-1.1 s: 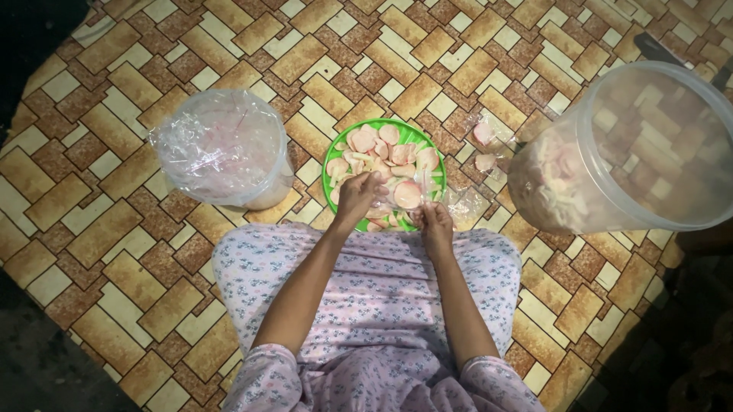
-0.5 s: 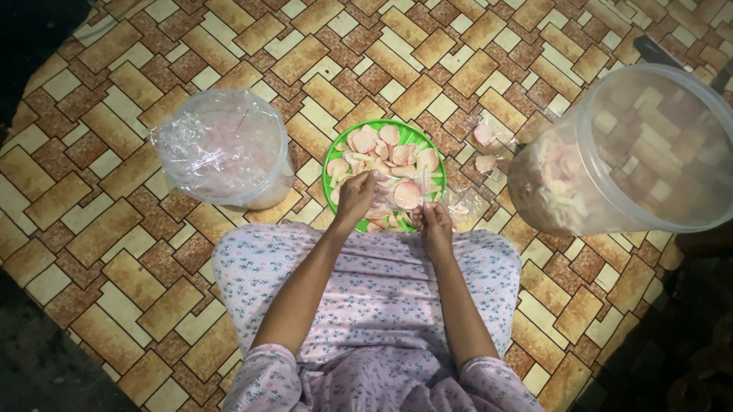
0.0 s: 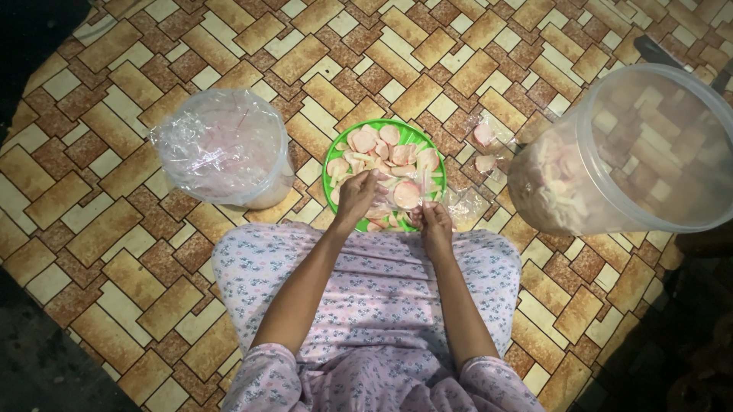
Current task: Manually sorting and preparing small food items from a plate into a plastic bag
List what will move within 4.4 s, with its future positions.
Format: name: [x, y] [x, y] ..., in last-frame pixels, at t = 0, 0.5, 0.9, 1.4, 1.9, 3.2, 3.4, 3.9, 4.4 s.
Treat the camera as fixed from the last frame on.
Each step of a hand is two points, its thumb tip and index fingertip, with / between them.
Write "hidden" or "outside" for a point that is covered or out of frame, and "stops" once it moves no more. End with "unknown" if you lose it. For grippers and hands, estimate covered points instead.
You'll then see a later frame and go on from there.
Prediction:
small clear bag with a pink cracker: [407, 193] [406, 193] [407, 193] [406, 193] [407, 194] [463, 136] stops
empty clear plastic bag: [464, 207] [464, 207] [464, 207] [464, 207] [464, 207] [464, 207] [455, 204] [452, 207] [449, 210]
left hand: [374, 171]/[385, 178] [374, 171]/[386, 177] [374, 172]/[386, 177] [375, 172]/[386, 177] [378, 172]/[388, 177] [370, 166]/[371, 161] stops
right hand: [426, 203]/[422, 206] [426, 204]/[423, 206] [426, 203]/[423, 206] [426, 203]/[423, 207] [426, 203]/[423, 205] [472, 191]/[480, 182] [461, 207]/[469, 192] [470, 199]/[470, 198] [475, 201]/[474, 194]

